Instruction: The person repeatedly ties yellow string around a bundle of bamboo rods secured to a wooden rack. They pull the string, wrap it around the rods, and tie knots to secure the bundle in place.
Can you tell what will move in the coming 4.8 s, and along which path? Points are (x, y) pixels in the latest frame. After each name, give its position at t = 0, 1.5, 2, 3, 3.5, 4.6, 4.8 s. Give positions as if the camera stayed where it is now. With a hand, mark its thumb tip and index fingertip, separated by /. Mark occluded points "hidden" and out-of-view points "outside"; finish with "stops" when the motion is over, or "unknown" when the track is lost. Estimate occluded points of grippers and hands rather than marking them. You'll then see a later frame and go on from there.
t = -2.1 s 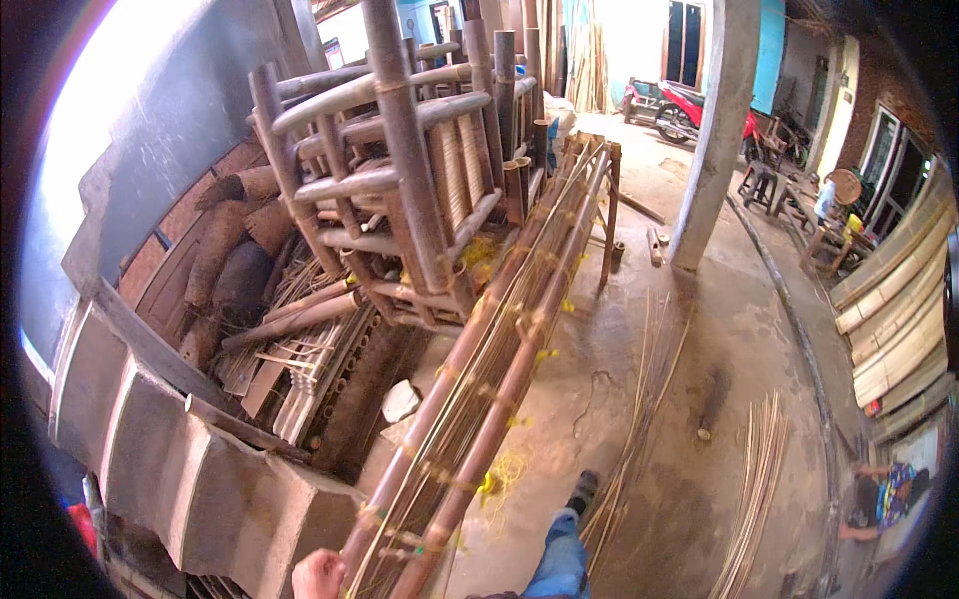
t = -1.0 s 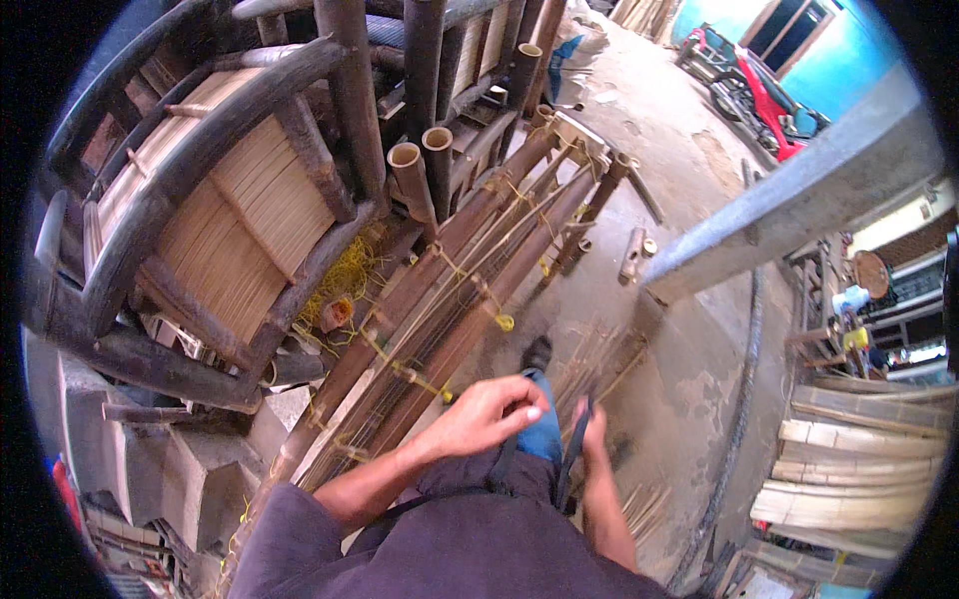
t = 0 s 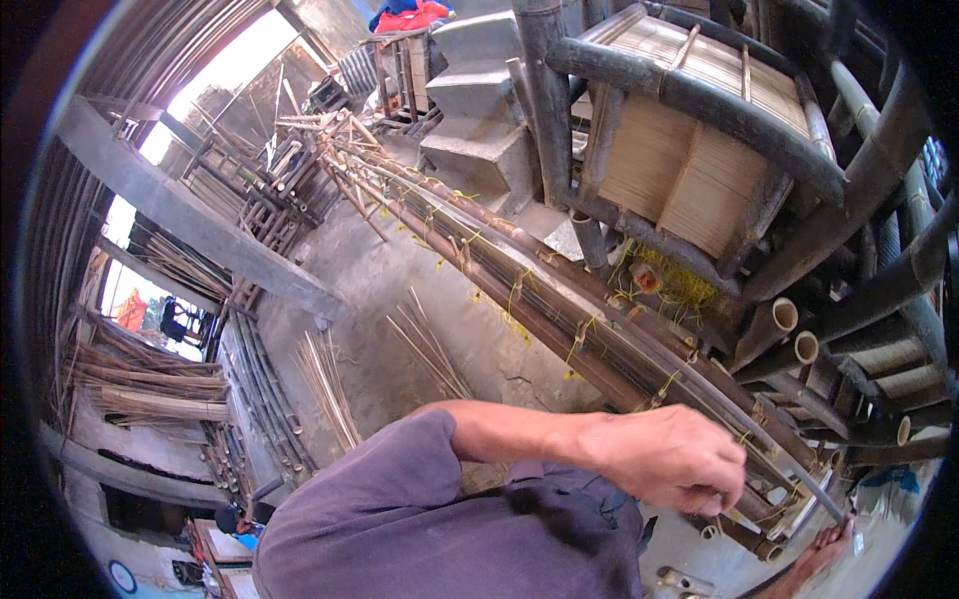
long thin bamboo strip: (539, 267) (591, 346) (621, 367) (680, 387) stops
yellow string with bundled ends: hidden (691, 468) (734, 393) (724, 446) (736, 444) stops
left hand: (708, 525)/(715, 505) (705, 437)/(717, 433) (726, 455)/(727, 450) (760, 365)/(756, 363) (784, 442)/(785, 432) (823, 416)/(815, 427) (814, 415)/(804, 422)
right hand: (855, 526)/(853, 516) (648, 501)/(642, 497) (764, 361)/(772, 349) (751, 462)/(754, 462) (717, 538)/(723, 529) (690, 529)/(689, 520) (692, 549)/(691, 537)

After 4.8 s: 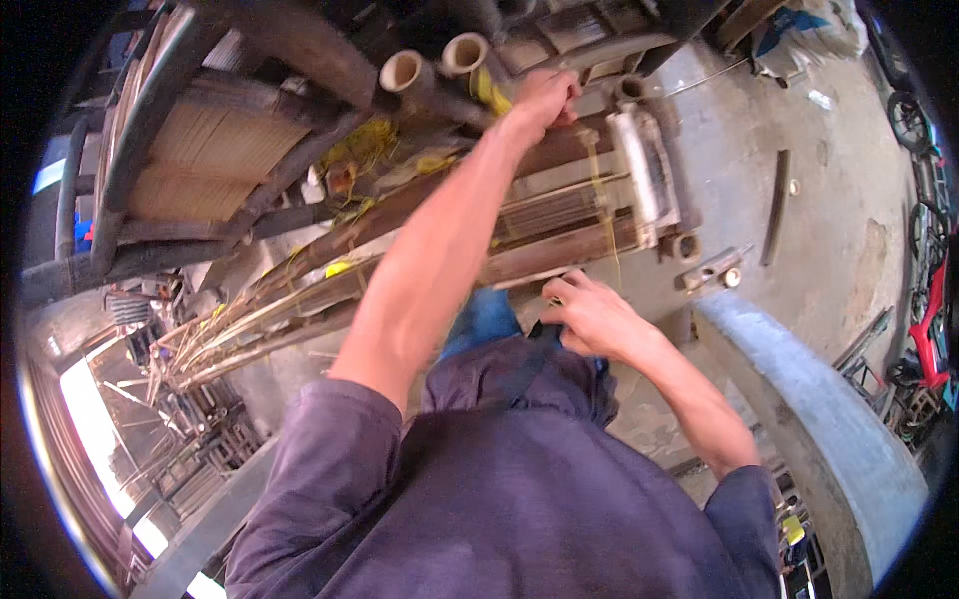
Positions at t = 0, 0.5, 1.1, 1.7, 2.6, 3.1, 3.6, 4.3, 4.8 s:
long thin bamboo strip: (315, 299) (315, 299) (233, 327) (238, 328) (286, 307) (302, 295) (302, 295) (282, 309) (271, 302)
yellow string with bundled ends: (596, 187) (570, 184) hidden hidden hidden hidden hidden hidden hidden
yellow string with bundled ends: hidden (394, 252) (326, 199) (341, 273) (341, 273) (341, 273) (341, 273) (341, 273) hidden
yellow string with bundled ends: (285, 310) (285, 310) (285, 310) (285, 310) (258, 220) (312, 294) (283, 306) stops
yellow string with bundled ends: hidden hidden hidden hidden (272, 314) (275, 314) (278, 313) (228, 373) (273, 311)
left hand: (567, 72)/(568, 88) (344, 170)/(355, 162) (375, 260)/(378, 252) (352, 170)/(361, 171) (320, 294)/(321, 289) (311, 205)/(319, 215) (239, 293)/(249, 288) (278, 314)/(281, 308) (277, 240)/(286, 243)
right hand: (560, 336)/(546, 326) (401, 329)/(405, 315) (321, 215)/(330, 207) (379, 372)/(357, 347) (258, 247)/(278, 247) (320, 349)/(314, 343) (304, 361)/(313, 347) (240, 351)/(242, 343) (303, 375)/(296, 370)

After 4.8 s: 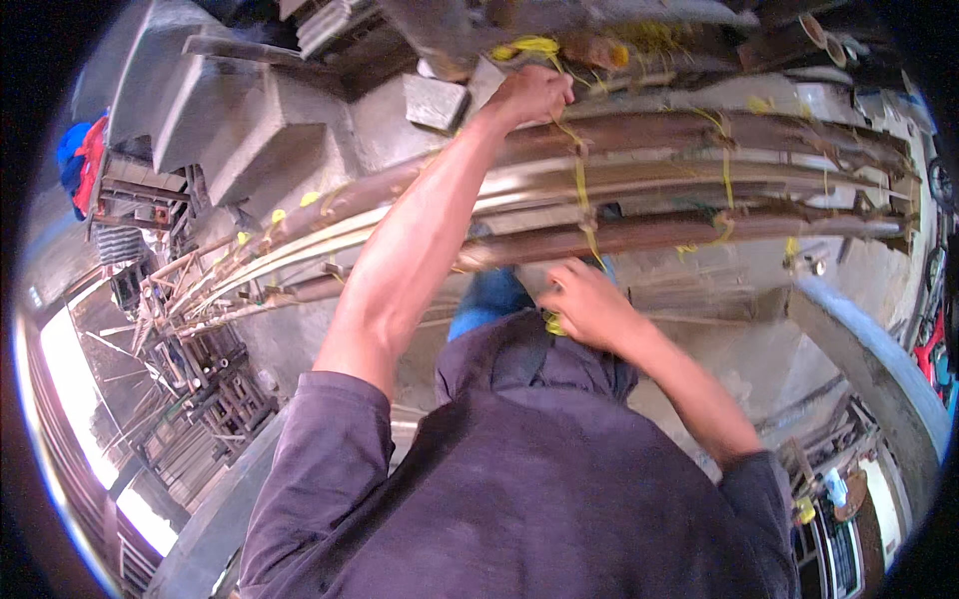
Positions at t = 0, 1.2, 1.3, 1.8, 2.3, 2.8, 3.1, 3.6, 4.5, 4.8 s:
long thin bamboo strip: (487, 183) (464, 190) (455, 200) (466, 197) (466, 197) (577, 173) (563, 177) (563, 177) (444, 200) (373, 219)
yellow string with bundled ends: hidden (417, 181) (316, 143) (437, 216) (454, 211) stops
yellow string with bundled ends: hidden (300, 259) (300, 259) (292, 279) (285, 295) (303, 210) (318, 269) (308, 254) stops
yellow string with bundled ends: hidden hidden hidden hidden hidden hidden (275, 264) (275, 264) (292, 276) (296, 256)
yellow string with bundled ends: hidden hidden hidden hidden hidden hidden hidden hidden (254, 276) (230, 280)
left hand: (572, 84)/(565, 97) (448, 213)/(443, 212) (439, 217)/(435, 216) (450, 103)/(452, 128) (335, 212)/(345, 197) (361, 236)/(363, 233) (332, 228)/(343, 228) (272, 169)/(290, 162) (288, 259)/(291, 255) (302, 180)/(306, 190)
right hand: (561, 311)/(548, 302) (416, 127)/(422, 103) (369, 160)/(365, 133) (454, 313)/(449, 306) (349, 306)/(356, 307) (301, 158)/(313, 149) (351, 305)/(353, 300) (314, 360)/(333, 313) (287, 315)/(288, 308) (310, 323)/(308, 315)

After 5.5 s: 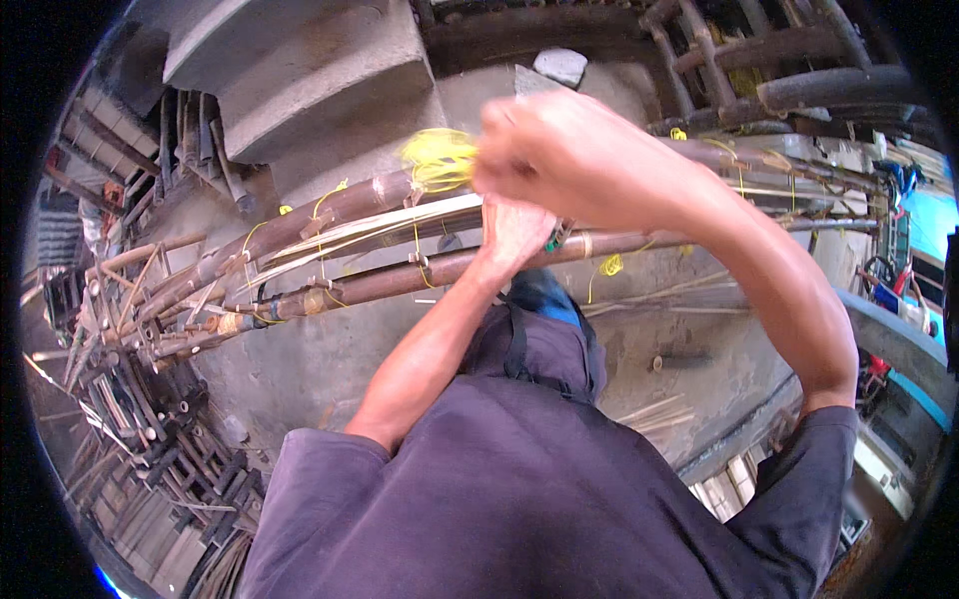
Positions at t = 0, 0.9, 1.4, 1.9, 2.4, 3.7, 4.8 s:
long thin bamboo strip: (749, 190) (678, 180) (678, 180) (553, 184) (658, 178) (578, 195) (346, 246)
yellow string with bundled ends: (442, 159) (538, 188) (554, 196) (554, 196) (554, 196) hidden hidden
yellow string with bundled ends: (417, 240) (417, 240) (417, 240) (384, 258) (378, 319) hidden (310, 262)
yellow string with bundled ends: hidden hidden hidden (314, 261) (314, 261) (355, 195) (303, 276)
left hand: (558, 203)/(549, 187) (549, 81)/(535, 103) (372, 98)/(377, 100) (419, 236)/(416, 221) (414, 229)/(410, 224) (346, 241)/(345, 238) (251, 286)/(258, 270)
right hand: (500, 172)/(502, 163) (523, 291)/(525, 285) (622, 250)/(621, 236) (392, 253)/(400, 242) (382, 305)/(378, 293) (317, 153)/(339, 158) (289, 347)/(298, 334)

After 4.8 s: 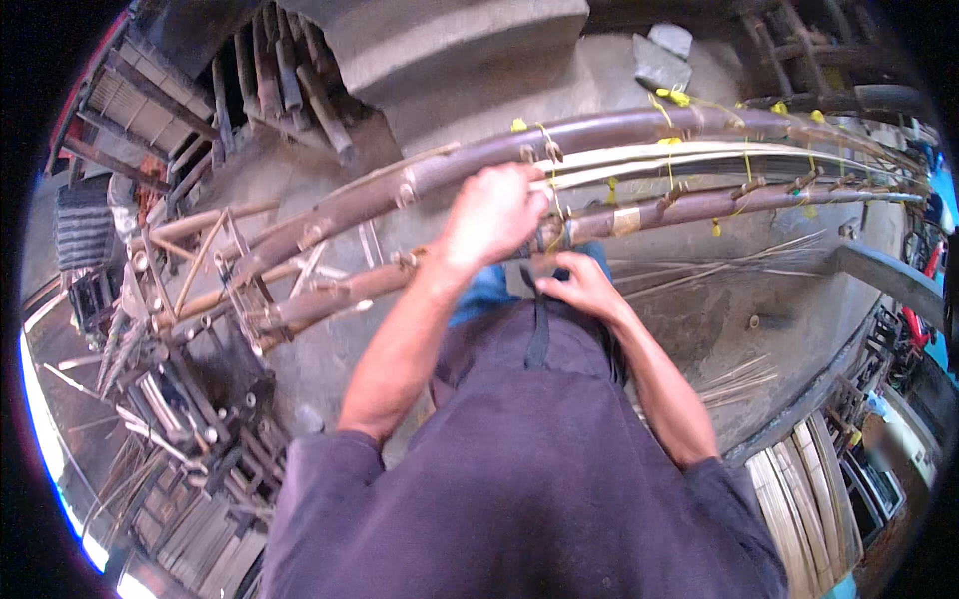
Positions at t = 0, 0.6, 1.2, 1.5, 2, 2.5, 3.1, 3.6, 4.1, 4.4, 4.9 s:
long thin bamboo strip: (764, 151) (770, 149) (797, 154) (797, 154) hidden hidden hidden hidden hidden hidden hidden
long thin bamboo strip: hidden hidden hidden hidden hidden hidden (686, 261) (745, 284) (882, 314) (891, 157) (849, 137)
yellow string with bundled ends: (556, 202) (608, 189) (684, 173) (684, 173) hidden hidden hidden hidden hidden hidden hidden
yellow string with bundled ends: hidden (507, 122) (522, 187) (537, 191) (537, 191) hidden hidden hidden hidden hidden hidden
left hand: (542, 194)/(535, 180) (548, 186)/(537, 191) (515, 76)/(511, 96) (491, 61)/(471, 55) (519, 117)/(534, 101) (818, 339)/(824, 331) (794, 181)/(794, 158) (781, 198)/(785, 175) (765, 301)/(751, 303) (713, 145)/(709, 139) (568, 136)/(569, 132)
right hand: (543, 288)/(548, 273) (506, 75)/(506, 93) (506, 317)/(504, 305) (666, 227)/(664, 201) (608, 484)/(623, 496) (642, 353)/(649, 347) (666, 253)/(663, 260) (672, 318)/(665, 320) (885, 311)/(885, 316) (627, 320)/(632, 323) (618, 340)/(617, 342)

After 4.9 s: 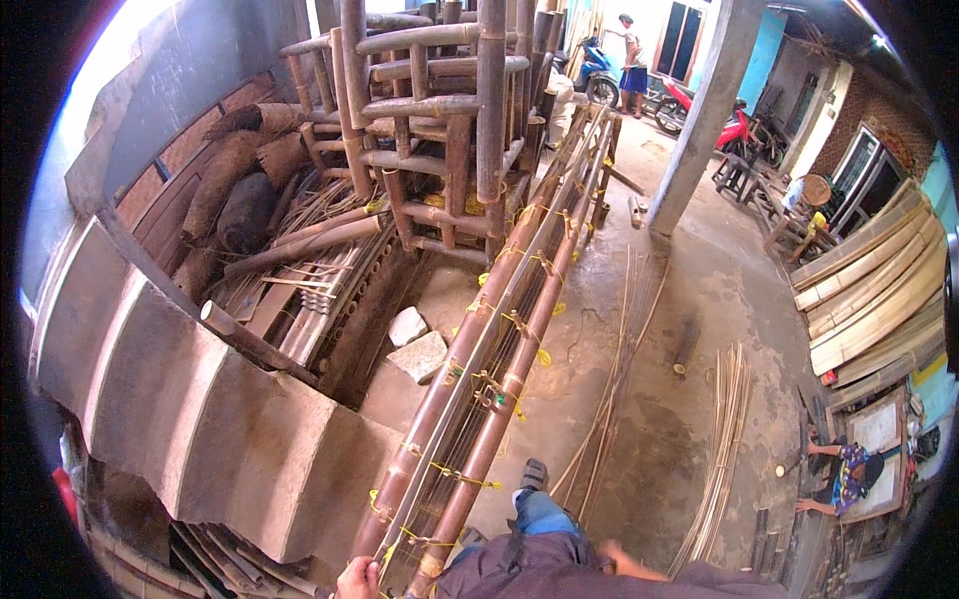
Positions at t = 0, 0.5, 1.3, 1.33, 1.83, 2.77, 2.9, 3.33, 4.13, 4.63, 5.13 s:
long thin bamboo strip: (505, 299) (499, 292) (499, 292) (499, 292) (499, 292) (586, 143) (587, 121) (583, 127) (580, 147) (582, 139) (584, 138)
yellow string with bundled ends: hidden hidden hidden hidden hidden hidden hidden (587, 132) (570, 120) (593, 151) (581, 174)
left hand: (373, 564)/(373, 559) (349, 589)/(342, 582) (721, 221)/(728, 214) (728, 208)/(735, 199) (629, 182)/(629, 182) (644, 83)/(633, 78) (615, 97)/(604, 97) (581, 131)/(580, 137) (589, 136)/(586, 137) (590, 129)/(590, 133) (552, 138)/(551, 148)
right hand: (595, 547)/(597, 547) (595, 511)/(596, 515) (640, 290)/(637, 293) (645, 273)/(642, 276) (663, 294)/(662, 298) (629, 84)/(625, 85) (625, 76)/(618, 82) (597, 111)/(593, 116) (586, 97)/(581, 98) (611, 147)/(611, 150) (599, 131)/(596, 129)

